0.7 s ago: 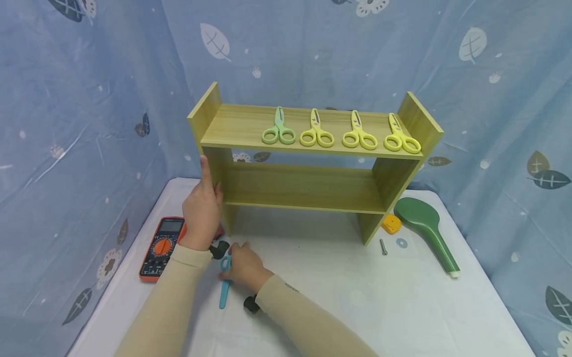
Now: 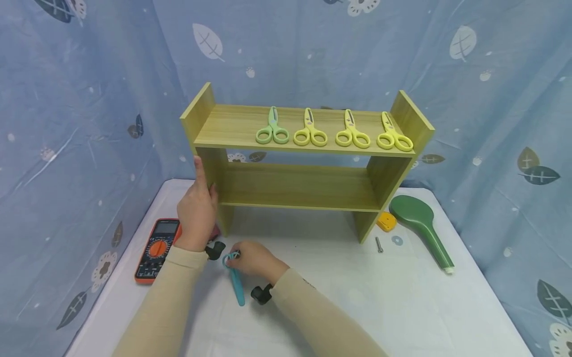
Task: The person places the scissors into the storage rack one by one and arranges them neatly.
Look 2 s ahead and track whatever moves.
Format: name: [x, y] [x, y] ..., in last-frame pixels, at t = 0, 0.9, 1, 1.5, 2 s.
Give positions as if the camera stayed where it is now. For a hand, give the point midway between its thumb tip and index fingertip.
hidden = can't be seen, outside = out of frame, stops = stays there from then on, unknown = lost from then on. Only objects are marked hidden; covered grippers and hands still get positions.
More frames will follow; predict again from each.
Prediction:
blue scissors: [234, 275] [238, 224] [235, 215] [223, 179] [219, 152]
right hand: [229, 265] [234, 228] [233, 219] [222, 198] [219, 163]

